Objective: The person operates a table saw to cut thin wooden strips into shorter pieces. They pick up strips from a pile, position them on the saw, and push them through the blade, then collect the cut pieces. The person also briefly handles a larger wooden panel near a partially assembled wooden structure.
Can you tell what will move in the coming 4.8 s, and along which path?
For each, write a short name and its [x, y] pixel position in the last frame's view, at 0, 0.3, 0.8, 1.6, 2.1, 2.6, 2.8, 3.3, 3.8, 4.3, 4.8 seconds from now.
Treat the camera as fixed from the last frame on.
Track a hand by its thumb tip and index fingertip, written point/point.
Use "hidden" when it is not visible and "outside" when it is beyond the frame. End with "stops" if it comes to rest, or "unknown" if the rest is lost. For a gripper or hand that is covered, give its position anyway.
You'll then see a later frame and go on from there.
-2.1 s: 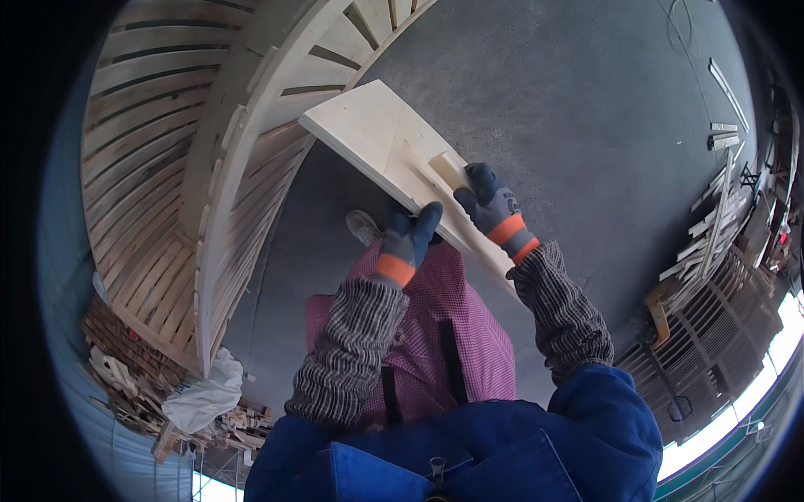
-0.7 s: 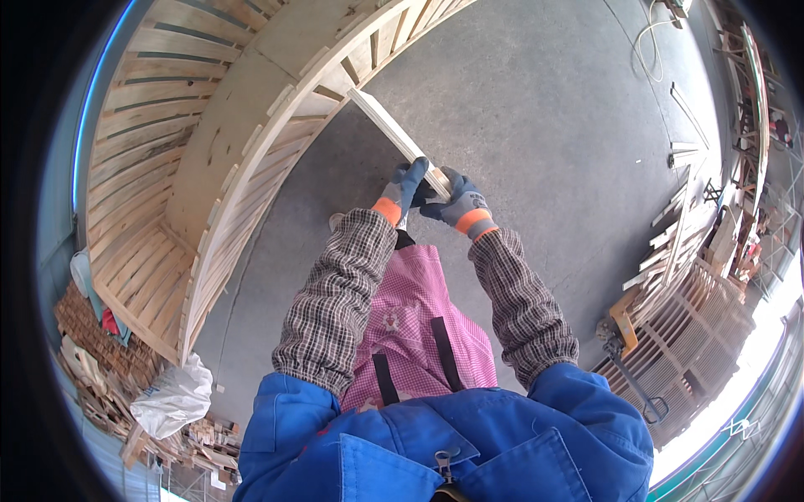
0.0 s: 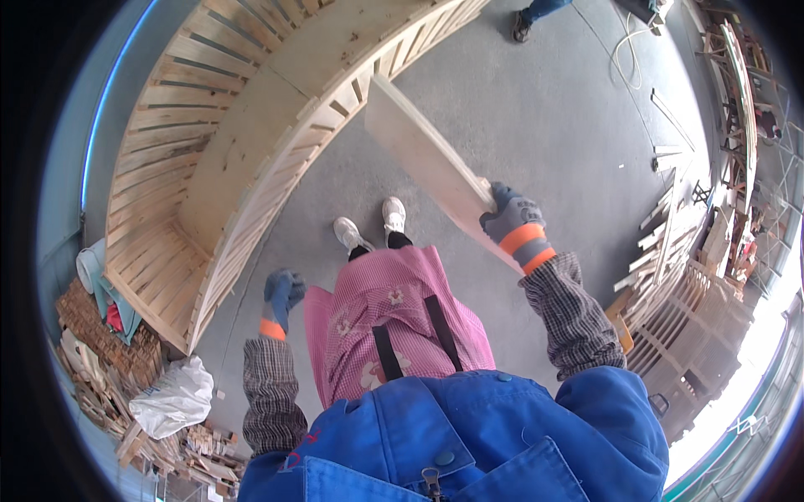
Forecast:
large plywood panel: [433, 169] [415, 155] [406, 169] [430, 171] [410, 161] [344, 114] [364, 102] [353, 126] [353, 126] hidden hidden
short wooden block: [484, 188] [445, 182] [436, 193] [471, 188] [422, 145] [358, 95] [439, 131] [477, 376] [440, 483] outside outside
left hand: [289, 273]/[293, 270] [315, 295]/[315, 290] [323, 295]/[324, 291] [315, 296]/[318, 292] [355, 210]/[370, 219] [294, 153]/[314, 149] [300, 146]/[321, 149] [449, 387]/[462, 359] [424, 473]/[443, 471] [411, 498]/[416, 497] outside
right hand: [485, 214]/[487, 188] [450, 200]/[449, 183] [426, 211]/[442, 190] [468, 205]/[472, 186] [413, 165]/[401, 156] [367, 109]/[365, 90] [425, 146]/[425, 120] [492, 389]/[487, 365] [447, 495]/[453, 491] outside outside

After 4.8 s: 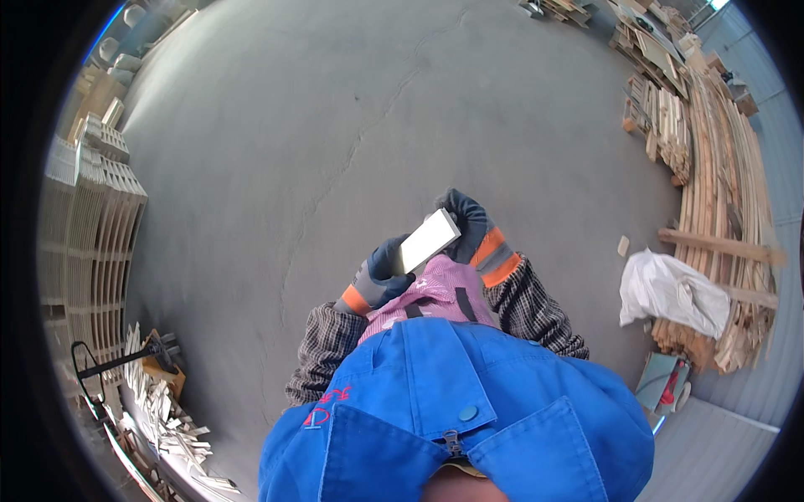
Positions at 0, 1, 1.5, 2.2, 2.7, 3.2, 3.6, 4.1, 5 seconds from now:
short wooden block: [427, 241] outside outside outside outside outside outside outside outside
left hand: [412, 280]/[410, 242] outside outside outside outside outside outside outside outside
right hand: [452, 194]/[441, 208] outside outside outside outside outside outside outside outside

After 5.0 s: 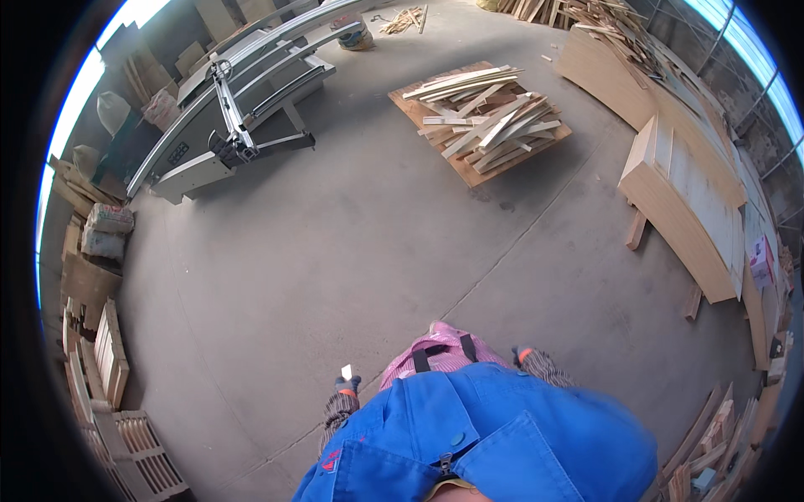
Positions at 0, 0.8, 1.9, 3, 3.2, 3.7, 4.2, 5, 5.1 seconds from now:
short wooden block: [347, 373] [291, 181] [314, 67] [334, 44] [340, 35] [354, 17] [375, 12] [408, 8] [412, 6]
pale wooden strip: hidden hidden hidden hidden [472, 75] [472, 75] [475, 88] [462, 44] [462, 39]
left hand: [357, 379]/[345, 379] [293, 186]/[286, 190] [323, 65]/[317, 70] [340, 44]/[335, 47] [344, 39]/[338, 43] [359, 19]/[352, 20] [380, 22]/[375, 24] [411, 8]/[410, 12] [416, 6]/[415, 10]
right hand: [509, 356]/[513, 355] [446, 252]/[450, 253] [431, 92]/[431, 95] [427, 69]/[430, 74] [437, 58]/[440, 64] [454, 74]/[460, 81] [459, 84]/[463, 88] [454, 30]/[453, 31] [453, 24]/[452, 25]

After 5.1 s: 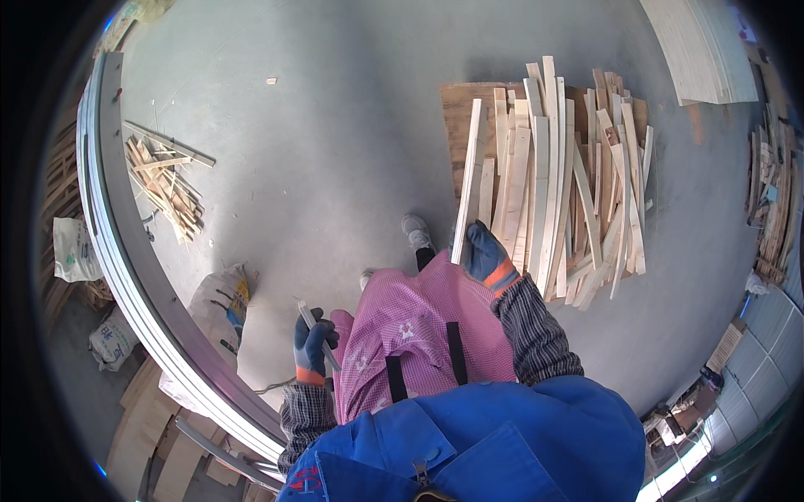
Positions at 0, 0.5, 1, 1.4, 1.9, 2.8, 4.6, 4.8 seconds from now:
short wooden block: [317, 333] [309, 355] [300, 354] [296, 354] [285, 372] [277, 346] [259, 421] [260, 414]
pale wooden strip: [467, 179] [517, 199] [517, 199] [517, 199] hidden hidden hidden hidden
left hand: [321, 324]/[318, 312] [311, 344]/[312, 337] [305, 342]/[305, 333] [302, 344]/[302, 336] [294, 368]/[292, 370] [288, 349]/[285, 346] [257, 423]/[255, 421] [252, 414]/[256, 415]
right hand: [470, 228]/[462, 224] [531, 261]/[526, 263] [544, 293]/[547, 299] [477, 300]/[475, 298] [475, 328]/[477, 325] [488, 271]/[488, 261] [290, 201]/[291, 202] [153, 175]/[153, 168]

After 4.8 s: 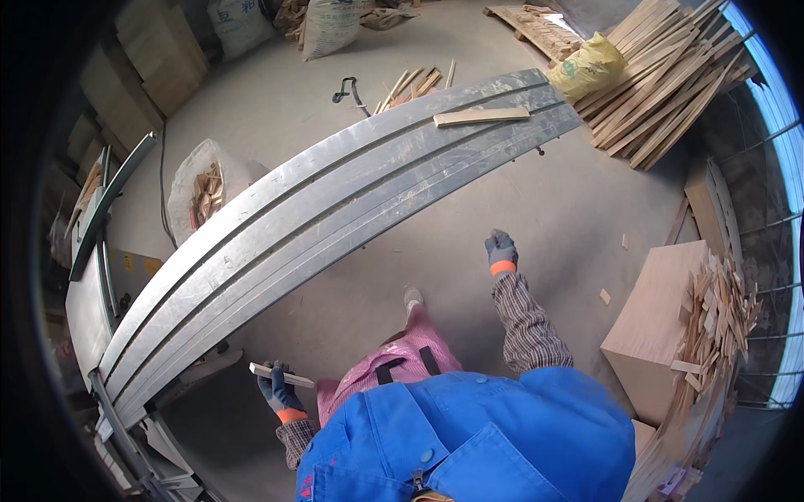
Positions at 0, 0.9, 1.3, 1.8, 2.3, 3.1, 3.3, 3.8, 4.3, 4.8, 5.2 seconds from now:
short wooden block: [281, 375] [371, 240] [343, 263] [298, 352] [283, 402] [417, 426] [432, 427] [436, 424] [533, 421] [582, 416] [595, 436]
medium-length plywood strip: [482, 117] [390, 179] [340, 257] [283, 377] [263, 437] [262, 235] [253, 257] [274, 256] [338, 305] hidden hidden
left hand: [278, 367]/[267, 362] [368, 234]/[356, 230] [336, 255]/[336, 248] [293, 345]/[291, 333] [271, 397]/[270, 390] [399, 430]/[402, 432] [413, 433]/[417, 430] [423, 439]/[424, 430] [529, 430]/[520, 431] [580, 427]/[575, 428] [603, 441]/[589, 443]
right hand: [488, 235]/[491, 230] [405, 196]/[392, 185] [362, 262]/[344, 249] [319, 355]/[301, 340] [289, 395]/[279, 390] [299, 215]/[283, 201] [283, 225]/[275, 210] [321, 220]/[310, 217] [432, 366]/[422, 373] [482, 419]/[479, 424] [526, 457]/[525, 460]

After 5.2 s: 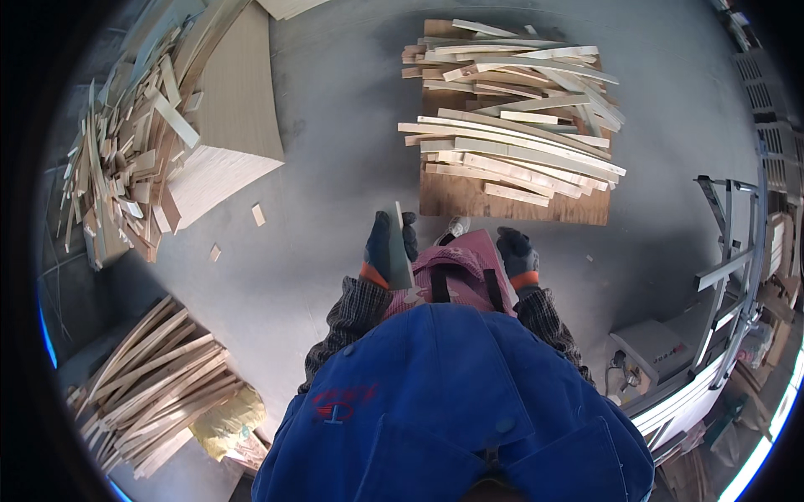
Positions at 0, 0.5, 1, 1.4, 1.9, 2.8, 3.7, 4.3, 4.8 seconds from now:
short wooden block: [400, 245] [386, 143] [397, 151] [423, 165] [465, 170] [469, 130] hidden hidden hidden
long wooden strip: hidden hidden hidden hidden hidden hidden [481, 104] [483, 120] [494, 130]
left hand: [383, 214]/[409, 220] [375, 112]/[397, 126] [407, 148]/[411, 145] [404, 152]/[405, 156] [405, 132]/[400, 137] [379, 127]/[378, 124] [378, 108]/[378, 106] [376, 117]/[375, 116] [378, 116]/[377, 115]
right hand: [500, 243]/[501, 233] [410, 171]/[403, 176] [389, 172]/[391, 172] [428, 178]/[419, 181] [455, 173]/[446, 176] [467, 132]/[461, 136] [451, 93]/[450, 100] [460, 108]/[463, 111] [459, 115]/[465, 121]

